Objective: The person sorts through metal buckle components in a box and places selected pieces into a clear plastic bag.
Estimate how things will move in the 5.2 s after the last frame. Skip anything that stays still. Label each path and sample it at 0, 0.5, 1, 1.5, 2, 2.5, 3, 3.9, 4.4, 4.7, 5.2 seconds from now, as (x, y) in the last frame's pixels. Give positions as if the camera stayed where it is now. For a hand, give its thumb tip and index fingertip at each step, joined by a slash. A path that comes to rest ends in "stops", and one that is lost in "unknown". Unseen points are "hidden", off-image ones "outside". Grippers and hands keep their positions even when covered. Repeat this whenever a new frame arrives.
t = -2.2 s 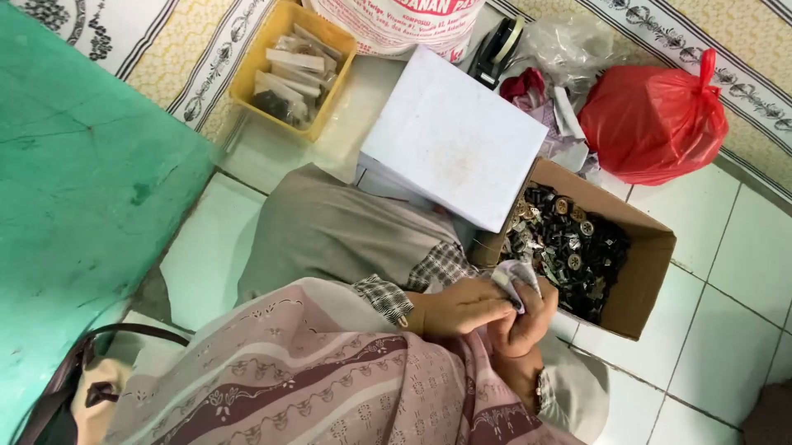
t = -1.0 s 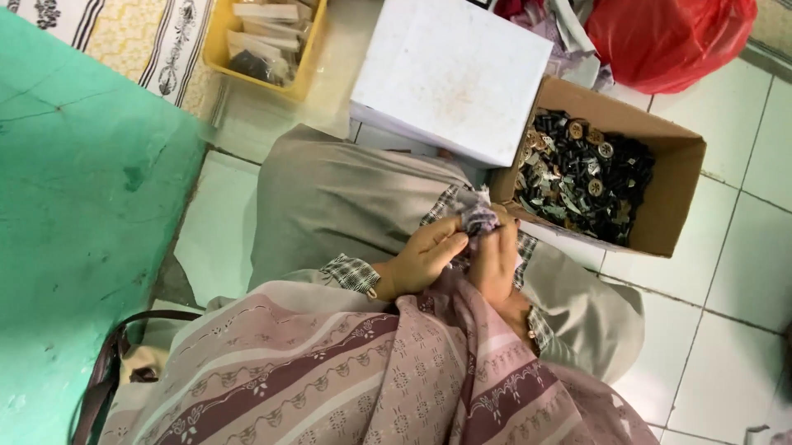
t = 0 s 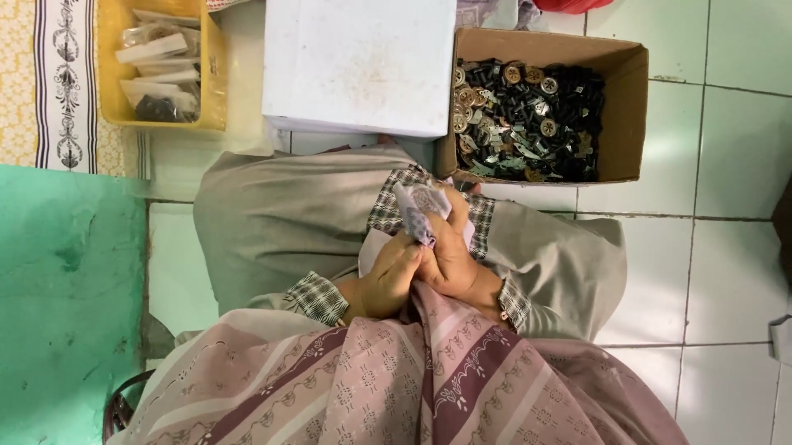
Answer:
purple patterned cloth: (421, 210) (459, 171) (433, 209) (430, 204) (413, 188) (428, 212) (431, 217) (502, 28) (472, 1) stops
white box: (359, 59) (359, 59) (359, 59) (359, 59) (359, 59) (359, 59) (359, 59) (359, 59) (359, 59) (359, 59) (338, 56)
cardboard box of buckle parts: (544, 108) (544, 108) (544, 108) (544, 108) (544, 108) (544, 108) (544, 108) (544, 108) (544, 108) (531, 118) (528, 118)
left hand: (418, 251)/(439, 249) (400, 222)/(437, 199) (412, 253)/(431, 236) (402, 223)/(421, 188) (413, 197)/(427, 184) (426, 210)/(422, 211) (438, 220)/(427, 224) (414, 150)/(416, 137) (421, 169)/(426, 157) (409, 116)/(413, 105) (393, 42)/(383, 2)
right hand: (411, 252)/(406, 213) (496, 166)/(454, 152) (435, 201)/(420, 205) (419, 207)/(424, 172) (425, 212)/(416, 169) (439, 207)/(433, 202) (452, 211)/(440, 211) (497, 24)/(523, 3) (515, 134)/(512, 119) (456, 199)/(460, 187) (463, 199)/(462, 197)

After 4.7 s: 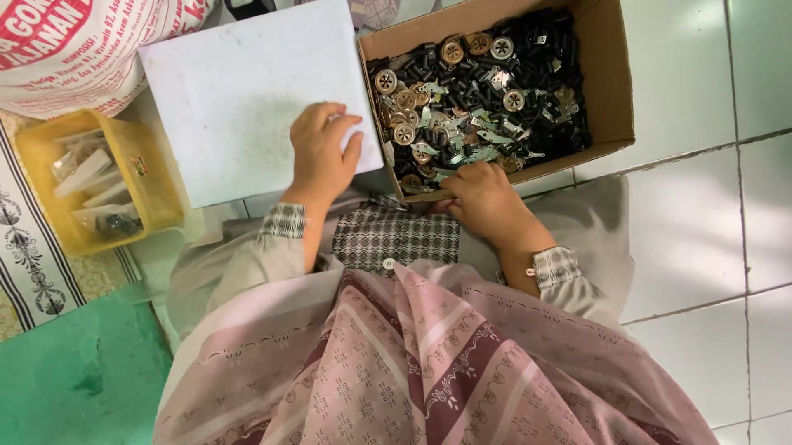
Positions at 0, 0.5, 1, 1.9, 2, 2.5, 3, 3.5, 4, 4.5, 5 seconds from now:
white box: (260, 101) (259, 101) (263, 127) (252, 118) stops
cardboard box of buckle parts: (497, 94) (500, 85) (498, 78) (491, 86) (489, 89) (485, 82) stops
left hand: (360, 134)/(359, 121) (318, 43)/outside (326, 77)/(299, 41) (429, 194)/(421, 174) (425, 211)/(420, 184) (411, 229)/(410, 197) (420, 141)/(417, 139) (401, 148)/(398, 138) (400, 149)/(396, 147) (392, 143)/(390, 148) (393, 140)/(391, 145)
right hand: (444, 206)/(445, 191) (457, 195)/(456, 192) (451, 193)/(450, 188) (439, 196)/(445, 192) (440, 192)/(445, 189) (437, 193)/(448, 184) (419, 168)/(416, 157) (456, 159)/(450, 151) (476, 138)/(477, 133) (462, 132)/(453, 119) (430, 124)/(429, 121)

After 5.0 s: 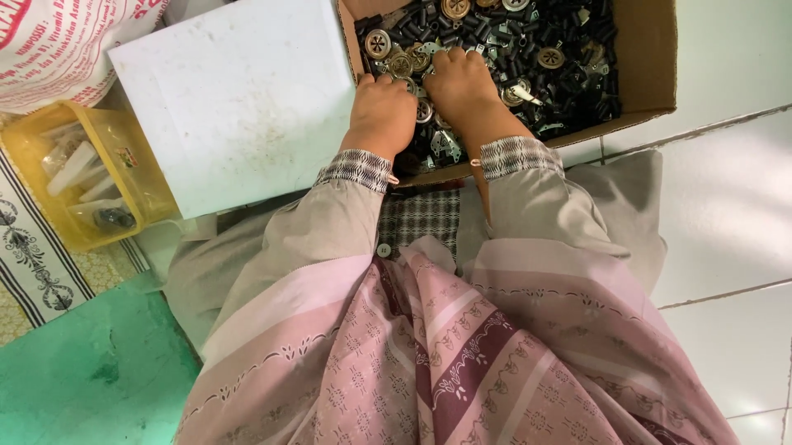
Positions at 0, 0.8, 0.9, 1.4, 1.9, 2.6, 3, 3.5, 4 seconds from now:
flat metal buckle lever: hidden (364, 152) (325, 151) (265, 112) (252, 103) (237, 118) stops
left hand: (401, 112)/(399, 117) (336, 161)/(341, 159) (298, 162)/(300, 161) (266, 136)/(265, 120) (269, 136)/(267, 112) (439, 90)/(441, 90) (418, 103)/(420, 102) (424, 69)/(428, 54) (389, 123)/(391, 92)
right hand: (444, 89)/(443, 86) (384, 144)/(378, 143) (349, 144)/(340, 144) (282, 134)/(283, 134) (302, 139)/(291, 121) (473, 73)/(468, 58) (468, 75)/(471, 59) (469, 70)/(465, 65) (453, 78)/(453, 76)

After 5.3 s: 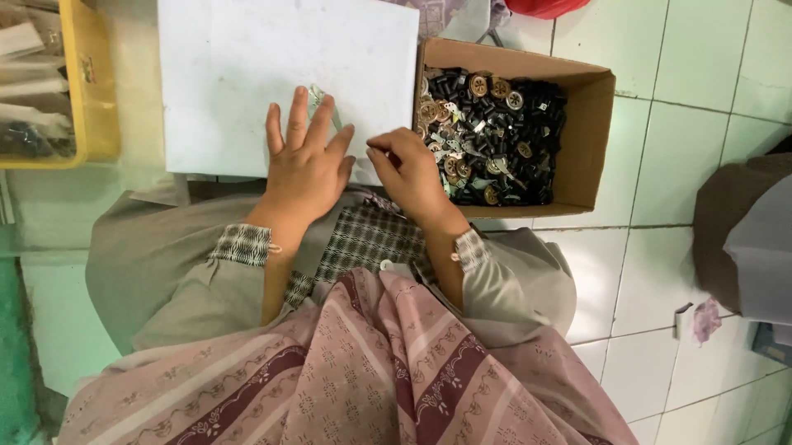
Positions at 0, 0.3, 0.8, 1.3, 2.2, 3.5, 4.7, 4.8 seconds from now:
flat metal buckle lever: (333, 114) (303, 103) stops
flat metal buckle lever: hidden hidden hidden hidden (358, 145) (267, 99) stops
left hand: (353, 154)/(351, 128) (431, 215)/(427, 199) (429, 185)/(421, 170) (428, 173)/(425, 162) (280, 158)/(281, 137) (342, 165)/(346, 156) (419, 113)/(418, 109) (417, 114)/(417, 110)
right hand: (374, 151)/(370, 142) (458, 185)/(457, 176) (453, 154)/(455, 144) (452, 152)/(452, 153) (369, 147)/(372, 141) (402, 147)/(399, 140) (432, 120)/(436, 116) (432, 120)/(437, 120)

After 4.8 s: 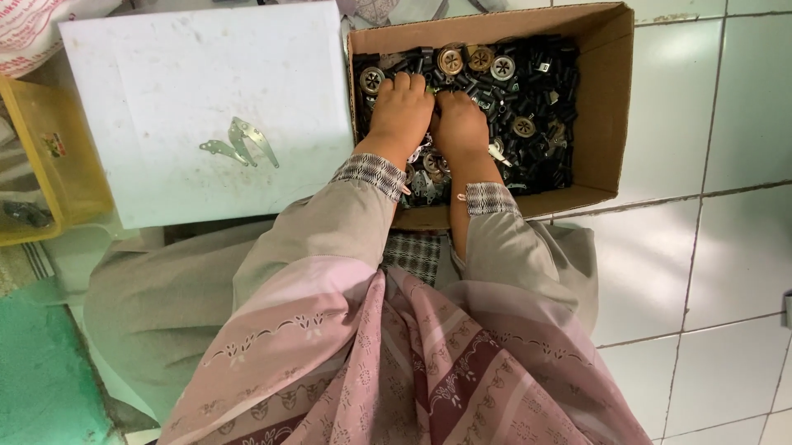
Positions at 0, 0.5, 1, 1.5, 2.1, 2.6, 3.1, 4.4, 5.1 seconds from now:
flat metal buckle lever: hidden hidden (381, 125) (233, 144) (227, 118) stops
left hand: (415, 108)/(415, 102) (424, 93)/(420, 98) (362, 143)/(365, 137) (245, 170)/(227, 148) (354, 229)/(354, 211) (421, 180)/(421, 174) (399, 169)/(397, 157) (404, 171)/(408, 170) (403, 166)/(409, 163)
right hand: (434, 110)/(441, 108) (430, 116)/(436, 113) (409, 130)/(407, 122) (259, 139)/(241, 133) (373, 169)/(361, 161) (417, 191)/(417, 190) (468, 150)/(457, 132) (458, 166)/(455, 175) (457, 165)/(455, 173)

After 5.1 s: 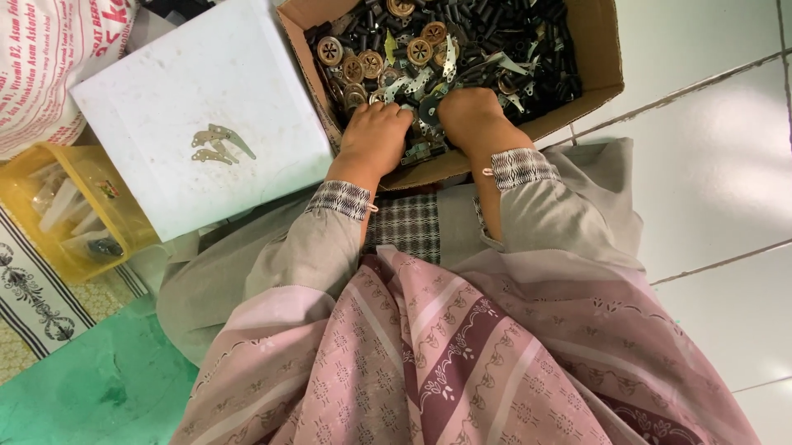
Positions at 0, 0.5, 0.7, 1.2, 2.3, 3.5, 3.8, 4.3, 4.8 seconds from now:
flat metal buckle lever: hidden (406, 113) (371, 148) (277, 167) (225, 160) stops
flat metal buckle lever: hidden hidden hidden hidden hidden hidden hidden (362, 138) (185, 156)
left hand: (396, 129)/(401, 125) (402, 125)/(404, 105) (361, 158)/(367, 150) (250, 205)/(246, 191) (350, 209)/(355, 194) (406, 142)/(392, 131) (401, 133)/(392, 121) (344, 143)/(337, 129) (182, 173)/(166, 161)
right hand: (458, 110)/(460, 119) (421, 117)/(422, 111) (388, 140)/(383, 131) (301, 165)/(293, 158) (360, 213)/(350, 211) (457, 63)/(461, 58) (444, 84)/(448, 80) (381, 139)/(373, 132) (197, 139)/(184, 143)

